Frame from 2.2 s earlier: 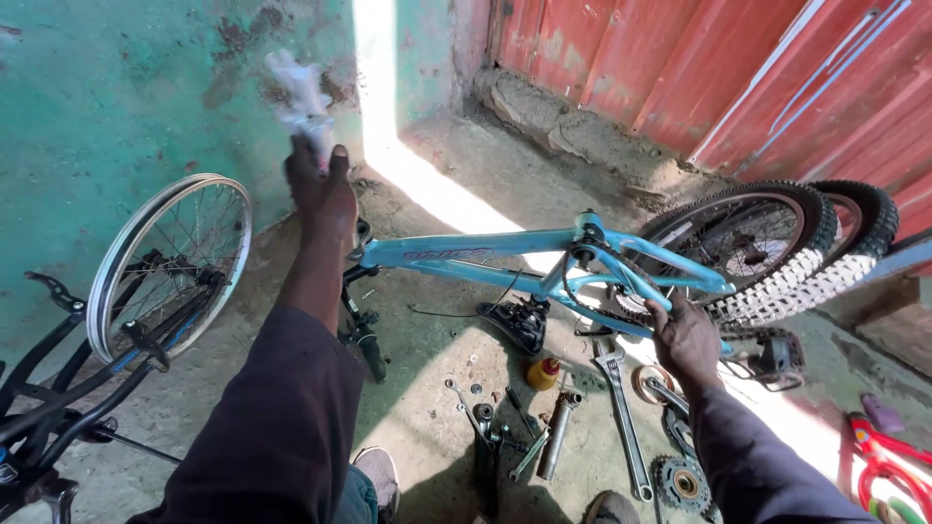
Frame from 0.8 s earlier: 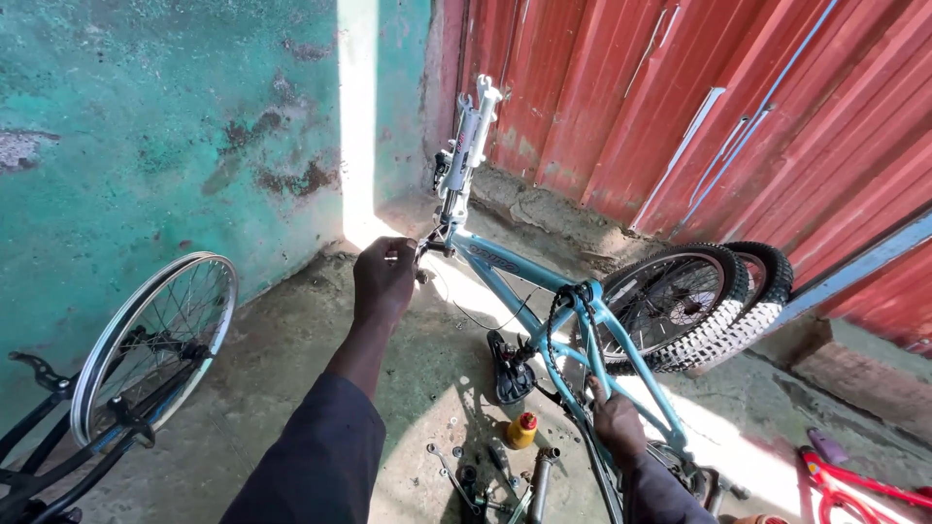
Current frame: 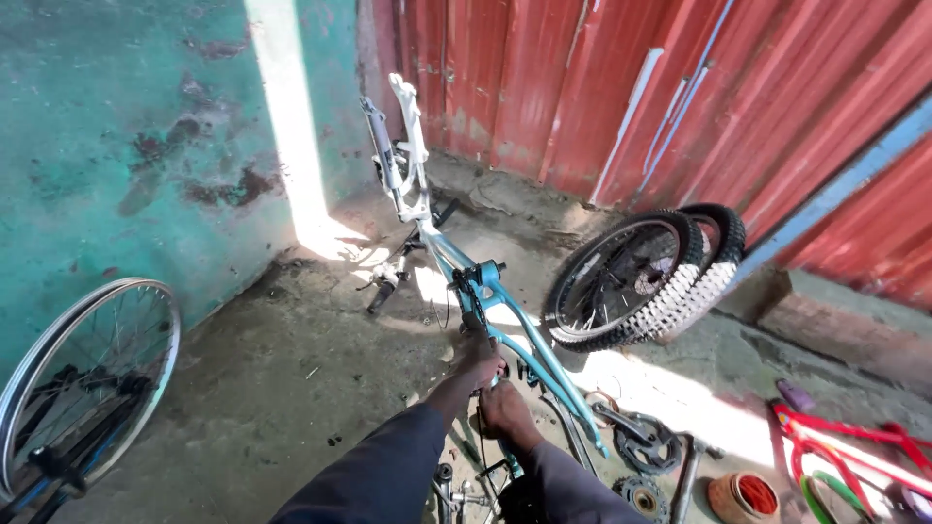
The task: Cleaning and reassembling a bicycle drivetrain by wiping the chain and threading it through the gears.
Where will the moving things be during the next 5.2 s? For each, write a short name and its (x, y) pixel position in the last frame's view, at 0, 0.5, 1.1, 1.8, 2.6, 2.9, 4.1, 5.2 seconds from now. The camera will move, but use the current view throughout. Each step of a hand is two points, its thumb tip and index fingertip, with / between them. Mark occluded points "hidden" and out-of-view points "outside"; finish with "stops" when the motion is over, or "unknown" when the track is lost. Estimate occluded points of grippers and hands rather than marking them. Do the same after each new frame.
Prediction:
light blue bicycle frame with white fork: (484, 298) (479, 289) (508, 284) (477, 270) (534, 309) (476, 302) (393, 289) (384, 299)
left hand: (494, 338)/(485, 346) (489, 338)/(477, 332) (509, 333)/(505, 330) (474, 299)/(468, 303) (528, 338)/(519, 343) (442, 308)/(443, 296) (378, 332)/(359, 335) (389, 326)/(366, 352)
right hand: (485, 391)/(492, 404) (526, 340)/(532, 359) (559, 343)/(557, 346) (518, 306)/(522, 329) (563, 375)/(552, 404) (498, 351)/(491, 369) (454, 301)/(447, 312) (400, 276)/(416, 279)

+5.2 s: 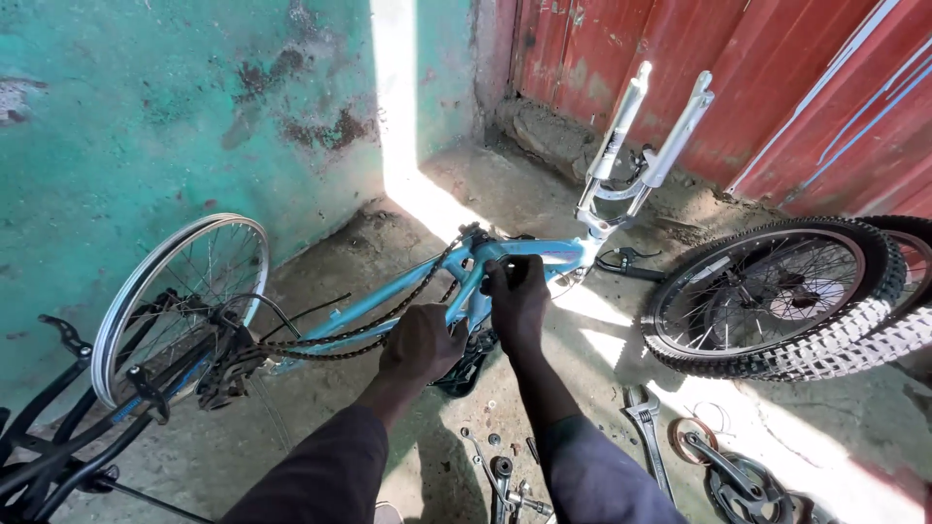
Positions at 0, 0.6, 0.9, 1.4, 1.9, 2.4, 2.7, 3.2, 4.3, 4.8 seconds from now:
right hand: (493, 261)/(509, 265) (506, 252)/(501, 272) (503, 258)/(506, 272) (483, 277)/(501, 264) (517, 253)/(492, 272) (495, 261)/(506, 268) (485, 270)/(500, 269) (512, 261)/(487, 282) (491, 272)/(501, 270) (502, 252)/(492, 271)

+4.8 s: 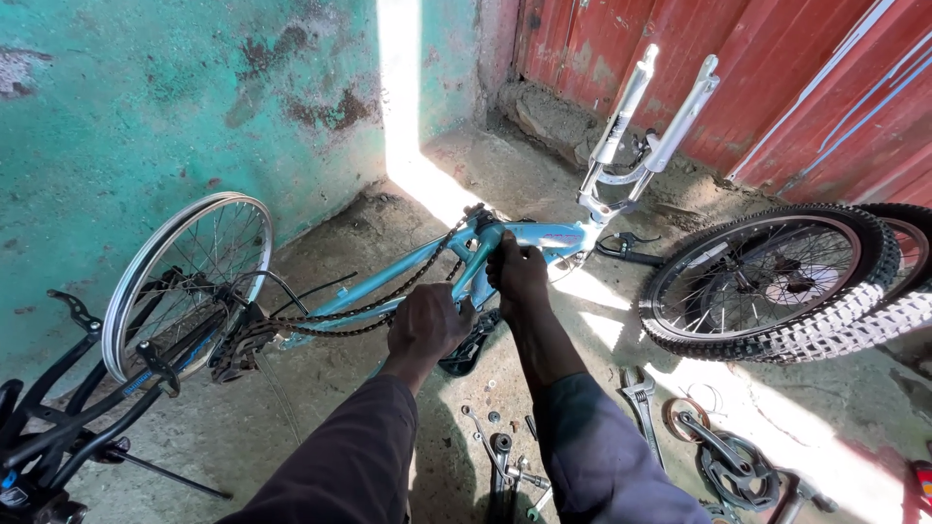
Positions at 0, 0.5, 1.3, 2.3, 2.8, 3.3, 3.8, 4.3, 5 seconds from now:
right hand: (512, 231)/(501, 250) (502, 245)/(515, 244) (523, 232)/(497, 254) (493, 251)/(510, 252) (507, 240)/(514, 255) (525, 231)/(506, 251) (523, 233)/(505, 255) (503, 247)/(513, 245) (520, 232)/(505, 253)

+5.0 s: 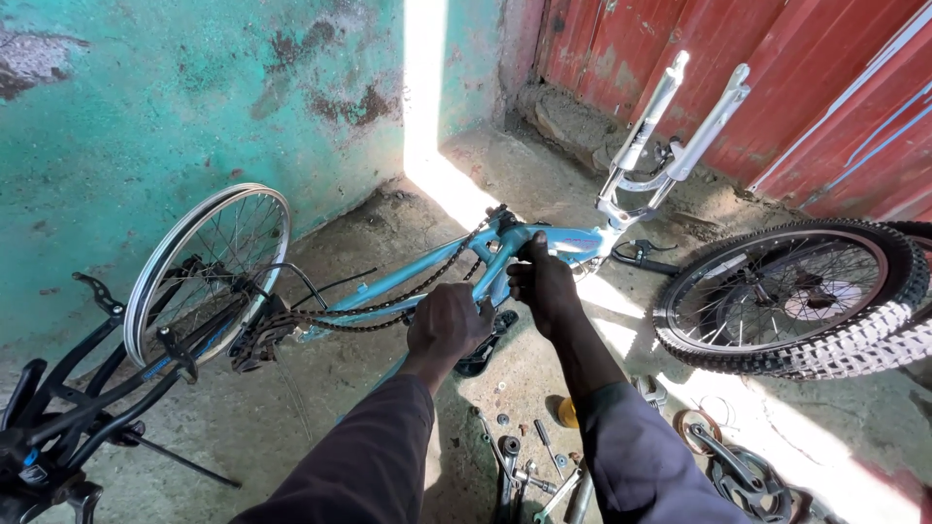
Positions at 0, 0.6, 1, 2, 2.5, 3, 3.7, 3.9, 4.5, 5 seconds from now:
light blue bicycle frame with white fork: (492, 262) (494, 263) (488, 265) (492, 282) (488, 247) (494, 252) (490, 251) (512, 239) stops
black bottom bracket cup: (527, 249) (528, 250) (525, 252) (531, 242) (531, 242) (538, 242) (531, 247) (538, 228) stops
left hand: (485, 295)/(463, 306) (485, 297)/(465, 309) (484, 297)/(462, 306) (596, 370)/(579, 349) (528, 277)/(523, 278) (521, 284)/(508, 269) (511, 291)/(500, 288) (552, 313)/(544, 286) outside/(700, 519) outside
right hand: (536, 235)/(519, 255) (536, 239)/(532, 255) (506, 258)/(526, 255) (671, 465)/(645, 418) (559, 267)/(560, 274) (544, 224)/(540, 242) (523, 257)/(525, 259) (611, 386)/(601, 360) outside outside

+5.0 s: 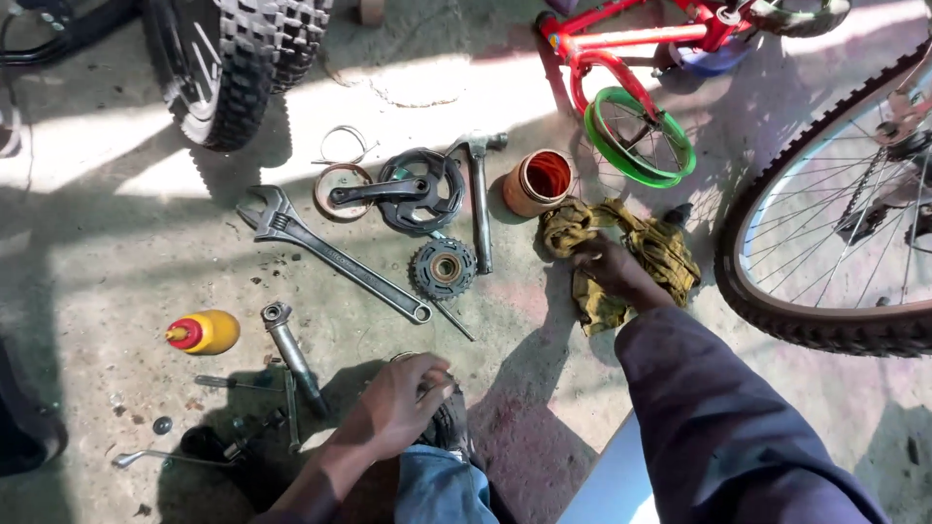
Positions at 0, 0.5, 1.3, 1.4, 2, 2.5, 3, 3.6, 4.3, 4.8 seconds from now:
dirty yellow rag: (626, 262) (623, 237) hidden hidden outside outside outside outside outside outside
right hand: (581, 258)/(579, 249) (637, 253)/(654, 226) unknown

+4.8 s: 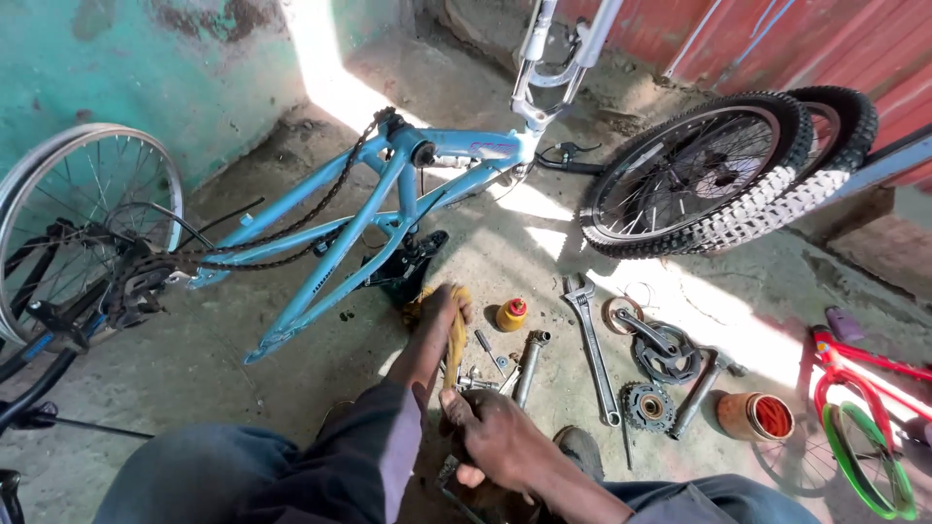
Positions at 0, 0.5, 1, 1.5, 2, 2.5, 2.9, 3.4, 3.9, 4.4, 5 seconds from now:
dirty yellow rag: (454, 335) (478, 335) (415, 300) (479, 301) (554, 345) (533, 285) (475, 321) (469, 338) (489, 324) (515, 338) (474, 333)
left hand: (454, 286)/(455, 293) (499, 246)/(501, 290) (387, 160)/(425, 198) (415, 207)/(394, 196) (504, 318)/(493, 285) (472, 267)/(484, 262) (461, 224)/(474, 251) (480, 246)/(482, 272) (459, 238)/(465, 233) (490, 298)/(493, 288) (487, 256)/(494, 248)
right hand: (455, 408)/(457, 428) (514, 251)/(492, 299) (442, 340)/(460, 293) (540, 249)/(519, 243) (631, 226)/(620, 209) (646, 210)/(652, 214) (553, 303)/(550, 317) (530, 298)/(526, 293) (527, 284)/(527, 299) (543, 256)/(545, 273) (545, 264)/(542, 285)

